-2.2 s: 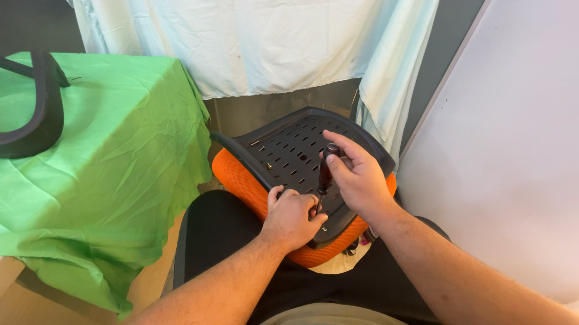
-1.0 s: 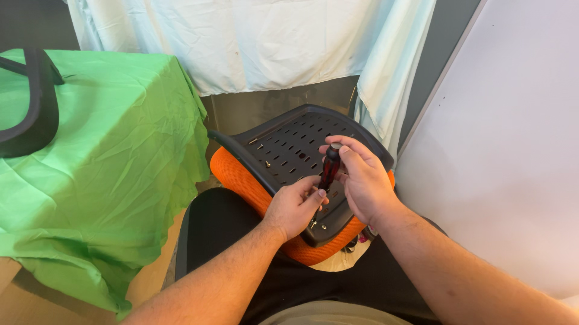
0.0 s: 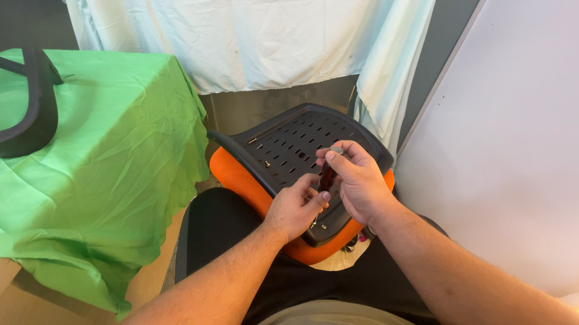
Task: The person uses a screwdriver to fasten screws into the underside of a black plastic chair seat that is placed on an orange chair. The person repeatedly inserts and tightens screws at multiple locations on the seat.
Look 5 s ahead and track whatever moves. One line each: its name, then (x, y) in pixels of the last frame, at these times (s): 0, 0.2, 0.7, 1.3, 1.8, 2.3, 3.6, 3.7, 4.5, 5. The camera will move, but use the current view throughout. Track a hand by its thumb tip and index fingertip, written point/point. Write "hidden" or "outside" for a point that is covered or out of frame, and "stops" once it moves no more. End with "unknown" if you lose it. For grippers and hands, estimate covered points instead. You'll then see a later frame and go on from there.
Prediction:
right hand: (332, 151)/(330, 149) (341, 147)/(327, 148) (348, 149)/(330, 148) (349, 149)/(333, 147) (349, 151)/(335, 146) (345, 148)/(336, 149) (349, 151)/(333, 147) (346, 151)/(335, 149) (348, 159)/(331, 149) (338, 156)/(336, 151)

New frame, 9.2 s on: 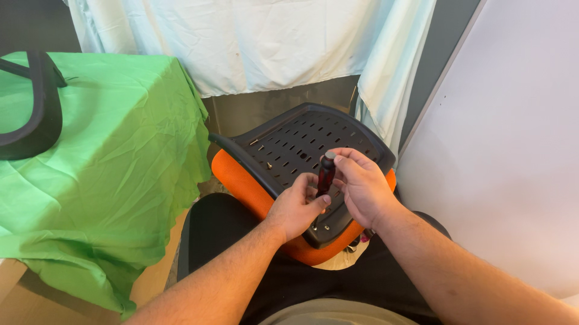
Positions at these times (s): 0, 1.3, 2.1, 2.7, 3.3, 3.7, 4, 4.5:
red and black screwdriver: (324, 181) (328, 181) (327, 181) (336, 160) (310, 177) (331, 181) (348, 181) (327, 174)
left hand: (327, 200)/(319, 187) (327, 202)/(322, 194) (324, 197)/(324, 191) (290, 177)/(291, 168) (280, 195)/(279, 172) (296, 198)/(301, 179) (308, 198)/(314, 181) (300, 212)/(297, 170)
right hand: (337, 156)/(330, 154) (337, 154)/(333, 153) (332, 162)/(323, 151) (320, 161)/(325, 151) (302, 184)/(302, 173) (319, 188)/(323, 180) (338, 189)/(338, 179) (315, 181)/(318, 169)

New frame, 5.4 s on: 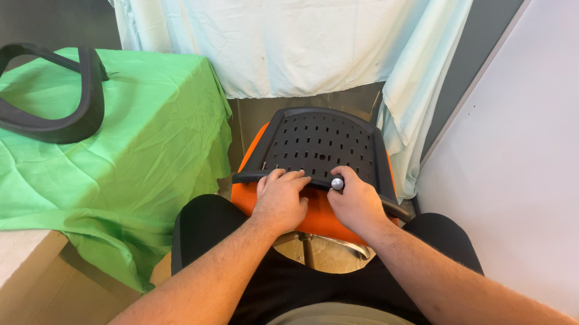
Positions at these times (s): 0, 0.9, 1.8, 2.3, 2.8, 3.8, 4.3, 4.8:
red and black screwdriver: (337, 183) (349, 179) (353, 187) (359, 187) (358, 188) (359, 189) (356, 189) (358, 166)
black perforated plastic seat: (321, 157) (318, 160) (312, 163) stops
small metal screw: hidden hidden hidden hidden (311, 198) (337, 218) (336, 214) (340, 214)
left hand: (302, 202)/(307, 179) (315, 221)/(295, 206) (316, 211)/(318, 204) (304, 215)/(301, 210) (305, 213)/(309, 208) (334, 218)/(335, 216) (335, 219)/(336, 212) (342, 219)/(340, 215)
right hand: (333, 190)/(336, 173) (345, 185)/(348, 168) (352, 198)/(345, 179) (356, 195)/(350, 178) (355, 196)/(349, 178) (356, 196)/(350, 178) (354, 199)/(348, 181) (353, 166)/(356, 164)

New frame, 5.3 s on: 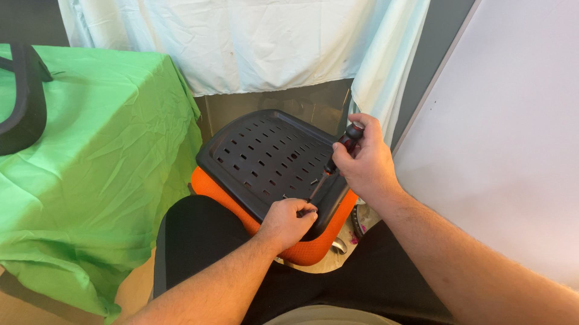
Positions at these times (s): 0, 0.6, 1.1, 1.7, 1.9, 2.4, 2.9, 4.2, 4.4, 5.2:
red and black screwdriver: (336, 158) (334, 161) (334, 161) (317, 175) (323, 170) (328, 168) (321, 166) (315, 167) (315, 169) (325, 169)
right hand: (336, 146)/(351, 121) (332, 155)/(341, 124) (329, 153)/(338, 122) (327, 165)/(320, 143) (335, 154)/(331, 128) (340, 147)/(334, 122) (330, 148)/(318, 119) (313, 152)/(310, 122) (315, 150)/(306, 124) (325, 153)/(323, 130)

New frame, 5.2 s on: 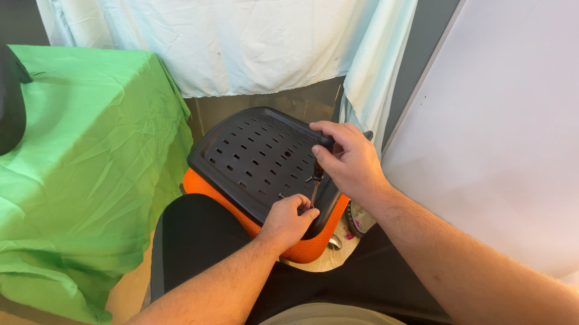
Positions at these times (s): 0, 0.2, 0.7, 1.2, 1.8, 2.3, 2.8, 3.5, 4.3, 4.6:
small metal screw: (311, 208) (312, 207) (314, 207) (311, 208) (307, 208) (309, 210) (309, 209) (309, 209) (310, 216) (310, 219)
left hand: (315, 214)/(307, 213) (315, 212)/(311, 209) (315, 210)/(314, 205) (312, 212)/(312, 211) (313, 212)/(308, 210) (313, 213)/(306, 208) (312, 214)/(308, 211) (312, 214)/(308, 210) (328, 178)/(317, 169) (324, 171)/(320, 164)
right hand: (320, 153)/(317, 129) (326, 147)/(316, 119) (318, 153)/(316, 127) (313, 150)/(305, 124) (310, 156)/(306, 125) (313, 151)/(307, 125) (317, 145)/(309, 123) (328, 139)/(315, 126) (318, 145)/(311, 127) (330, 138)/(319, 131)

